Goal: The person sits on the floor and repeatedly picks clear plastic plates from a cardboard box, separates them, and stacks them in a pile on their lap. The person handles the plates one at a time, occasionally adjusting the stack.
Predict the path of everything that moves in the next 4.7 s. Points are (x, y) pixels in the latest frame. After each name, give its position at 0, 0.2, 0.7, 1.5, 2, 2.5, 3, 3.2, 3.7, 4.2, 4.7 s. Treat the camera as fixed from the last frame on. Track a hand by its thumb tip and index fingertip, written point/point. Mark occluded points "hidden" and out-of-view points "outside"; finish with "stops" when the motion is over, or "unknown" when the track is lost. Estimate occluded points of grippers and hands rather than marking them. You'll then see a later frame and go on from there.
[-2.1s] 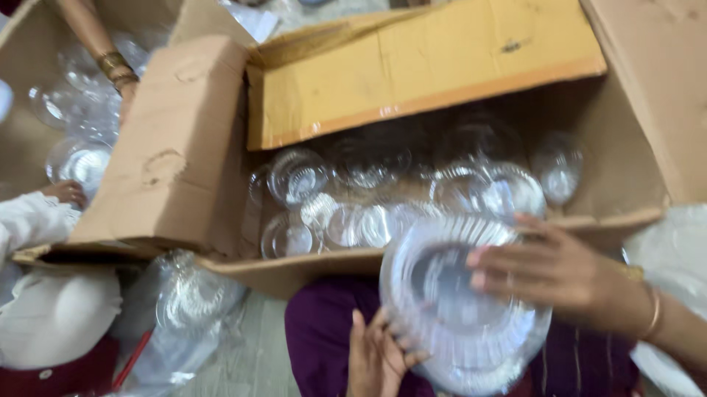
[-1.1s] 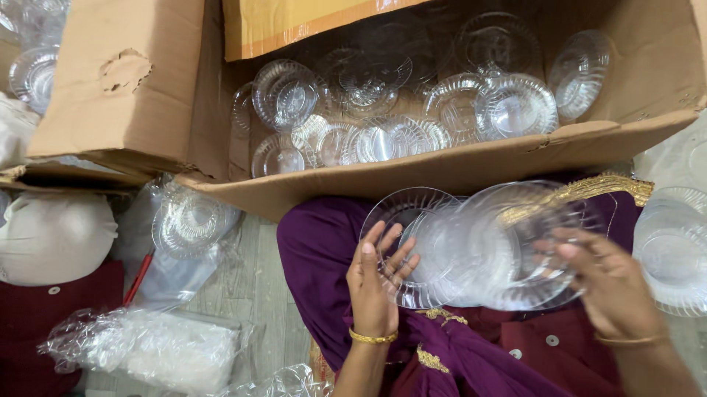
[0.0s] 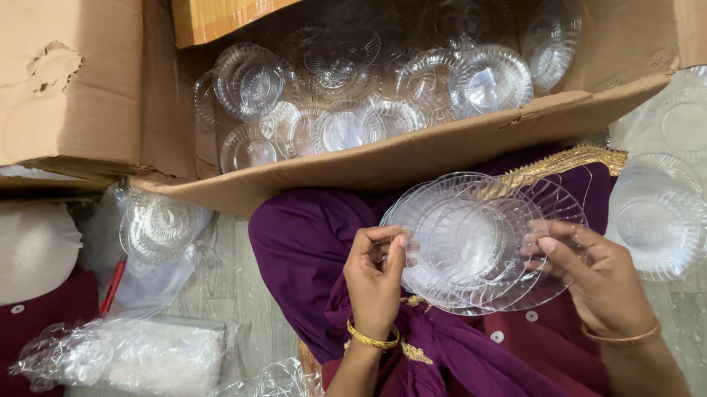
clear ribbed plastic plate: (510, 243) (504, 247) (523, 235) (504, 240) (477, 241) (404, 241) (443, 241) (443, 241) hidden hidden hidden
clear ribbed plastic plate: (464, 240) (460, 231) (420, 207) hidden hidden hidden hidden hidden hidden hidden hidden
clear ribbed plastic plate: hidden hidden (514, 227) (504, 230) (454, 233) (374, 236) (381, 249) hidden hidden hidden hidden
small bunch of clear plastic plates: hidden hidden hidden hidden hidden hidden hidden hidden (346, 128) (375, 171) (403, 149)
left hand: (403, 238)/(397, 233) (406, 240)/(393, 237) (369, 231)/(368, 224) unknown
right hand: (551, 245)/(540, 226) (543, 245)/(537, 230) (574, 233)/(572, 221) (573, 242)/(571, 227) (521, 235)/(517, 222) (522, 234)/(528, 209) (512, 233)/(509, 213) (532, 225)/(533, 206) (453, 101)/(432, 69) (492, 81)/(497, 63) (477, 100)/(487, 88)

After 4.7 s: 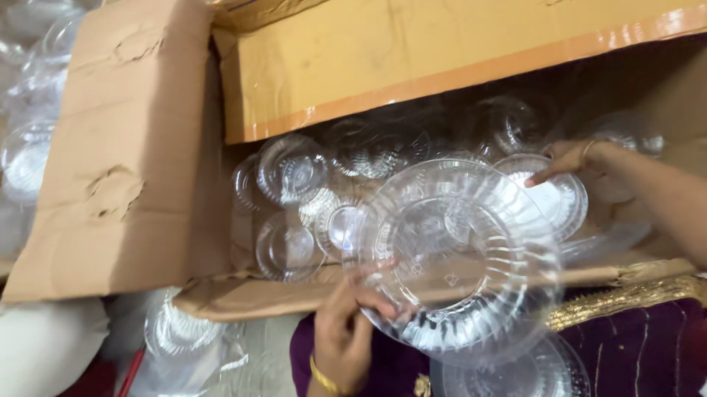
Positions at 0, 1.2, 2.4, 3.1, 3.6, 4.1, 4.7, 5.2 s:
small bunch of clear plastic plates: (458, 259) outside outside (506, 383) (493, 379) (504, 381) (471, 378) (490, 382)
left hand: (372, 307)/(391, 302) (455, 383)/(440, 337) (434, 376)/(445, 334) (430, 364)/(426, 325) (415, 361)/(414, 323) (447, 380)/(421, 328) (408, 377)/(387, 337) (409, 379)/(390, 335)
right hand: (522, 186)/(528, 170) outside/(585, 331) outside outside outside (574, 374)/(567, 336) (592, 363)/(586, 342) (571, 394)/(539, 337)

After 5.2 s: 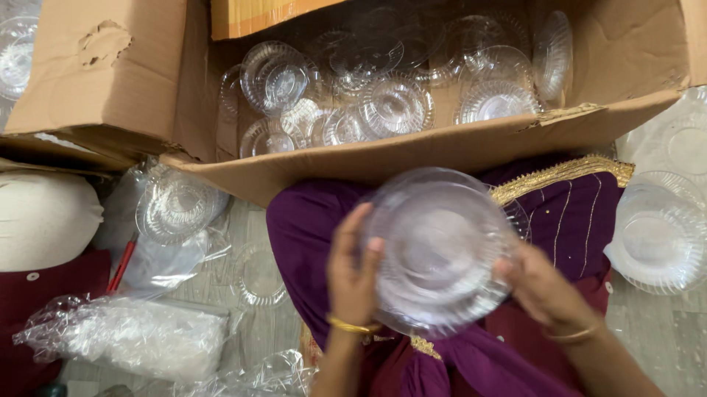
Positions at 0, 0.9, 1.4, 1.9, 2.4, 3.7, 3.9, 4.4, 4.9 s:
small bunch of clear plastic plates: (439, 250) (549, 228) (626, 217) (470, 247) (397, 228) (427, 229) (473, 210) (634, 181) (645, 177)
clear ribbed plastic plate: hidden hidden hidden hidden hidden (416, 228) (392, 225) (417, 225) (399, 211)
left hand: (368, 238)/(355, 205) (444, 244)/(439, 204) (402, 227)/(387, 193) (412, 236)/(421, 217) (350, 233)/(347, 211) (360, 236)/(375, 213) (348, 233)/(360, 210) (368, 226)/(375, 203) (359, 229)/(339, 193)
right hand: (502, 252)/(485, 219) (592, 241)/(573, 231) (653, 236)/(649, 219) (548, 227)/(549, 210) (542, 226)/(553, 200) (488, 229)/(484, 203) (533, 217)/(528, 200) (691, 217)/(679, 211) (672, 234)/(687, 216)

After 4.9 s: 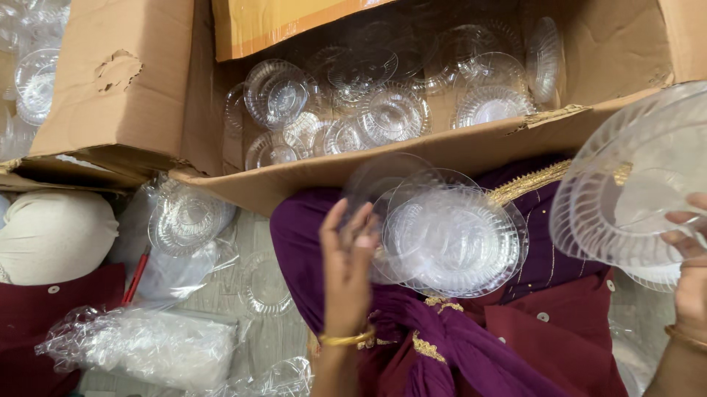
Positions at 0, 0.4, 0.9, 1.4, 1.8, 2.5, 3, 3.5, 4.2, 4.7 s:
small bunch of clear plastic plates: (646, 176) (488, 242) (569, 208) (544, 222) (524, 233) (546, 218) (564, 206) hidden hidden hidden
clear ribbed plastic plate: (398, 218) (427, 215) hidden hidden hidden hidden hidden hidden hidden hidden
clear ribbed plastic plate: hidden (472, 247) (374, 281) (426, 218) (422, 205) hidden hidden hidden hidden hidden
clear ribbed plastic plate: hidden hidden hidden hidden (483, 259) (386, 271) (435, 233) hidden hidden hidden
clear ribbed plastic plate: hidden hidden hidden hidden hidden hidden hidden (382, 117) (329, 124) (280, 273)
left hand: (359, 237)/(339, 203) (401, 253)/(420, 233) (319, 279)/(339, 268) (365, 242)/(366, 214) (373, 289)/(379, 259) (346, 300)/(346, 272) (376, 223)/(387, 201) (373, 234)/(379, 209) (295, 181)/(260, 151) (253, 283)/(237, 261)
right hand: (677, 233)/(691, 215) (558, 232)/(551, 219) (639, 211)/(631, 203) (618, 210)/(611, 200) (589, 226)/(582, 212) (563, 235)/(555, 216) (591, 207)/(583, 185) (441, 111)/(427, 90) (369, 98)/(358, 97) (392, 171)/(363, 147)

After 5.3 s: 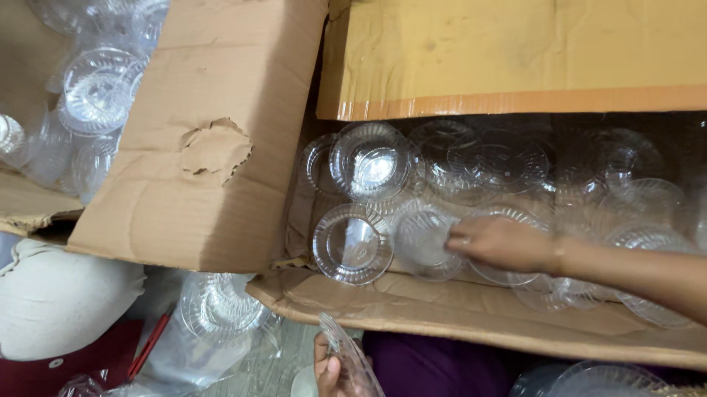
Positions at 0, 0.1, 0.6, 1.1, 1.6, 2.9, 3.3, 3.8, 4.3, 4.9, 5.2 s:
clear ribbed plastic plate: (351, 358) (352, 356) (348, 363) (369, 352) (403, 357) outside hidden hidden hidden hidden hidden
small bunch of clear plastic plates: (429, 240) (430, 241) (421, 234) (358, 241) (532, 189) outside outside outside outside outside outside
left hand: (331, 363)/(333, 330) (332, 358)/(329, 330) (332, 366)/(332, 339) (342, 361)/(341, 334) (335, 374)/(340, 330) outside outside outside/(503, 376) outside outside outside
right hand: (469, 269)/(461, 249) (455, 270)/(442, 252) (410, 222)/(402, 206) (365, 233)/(367, 212) (556, 209)/(555, 153) outside outside outside outside outside outside

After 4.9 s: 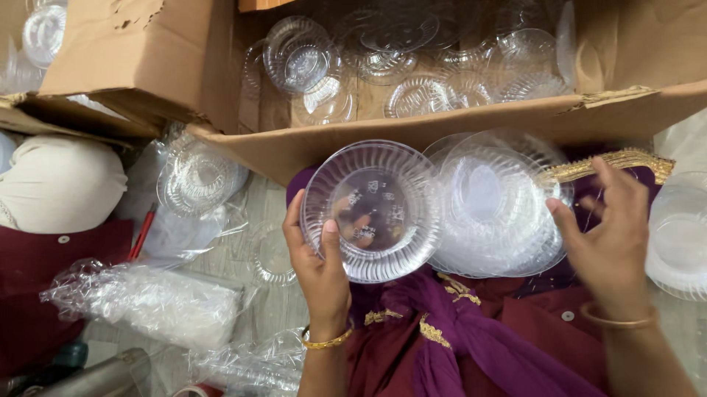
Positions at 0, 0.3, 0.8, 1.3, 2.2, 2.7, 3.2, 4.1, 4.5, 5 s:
stack of clear plastic plates: (495, 210) (495, 210) (495, 210) (495, 210) (495, 210) (495, 210) (495, 210) (495, 210) (480, 211) (472, 244)
small bunch of clear plastic plates: (373, 211) (431, 225) (426, 225) (347, 214) (405, 210) (355, 207) (385, 212) (429, 186) hidden hidden
clear ribbed plastic plate: hidden hidden hidden hidden (538, 189) (492, 185) hidden hidden hidden hidden
clear ribbed plastic plate: hidden hidden hidden hidden hidden (563, 179) (476, 194) hidden hidden hidden
clear ribbed plastic plate: hidden hidden hidden hidden hidden hidden hidden (584, 179) (485, 196) hidden
left hand: (334, 221)/(306, 190) (381, 227)/(360, 193) (370, 223)/(352, 190) (306, 227)/(280, 198) (357, 217)/(349, 189) (300, 221)/(289, 193) (335, 217)/(316, 189) (376, 188)/(367, 162) (408, 187)/(407, 160) (421, 226)/(417, 175)
right hand: (568, 199)/(600, 168) (503, 217)/(503, 195) (533, 199)/(524, 185) (582, 192)/(588, 165) (603, 204)/(596, 194) (613, 191)/(611, 175) (559, 204)/(574, 168) (658, 204)/(654, 188) (587, 211)/(585, 183) (544, 248)/(545, 187)

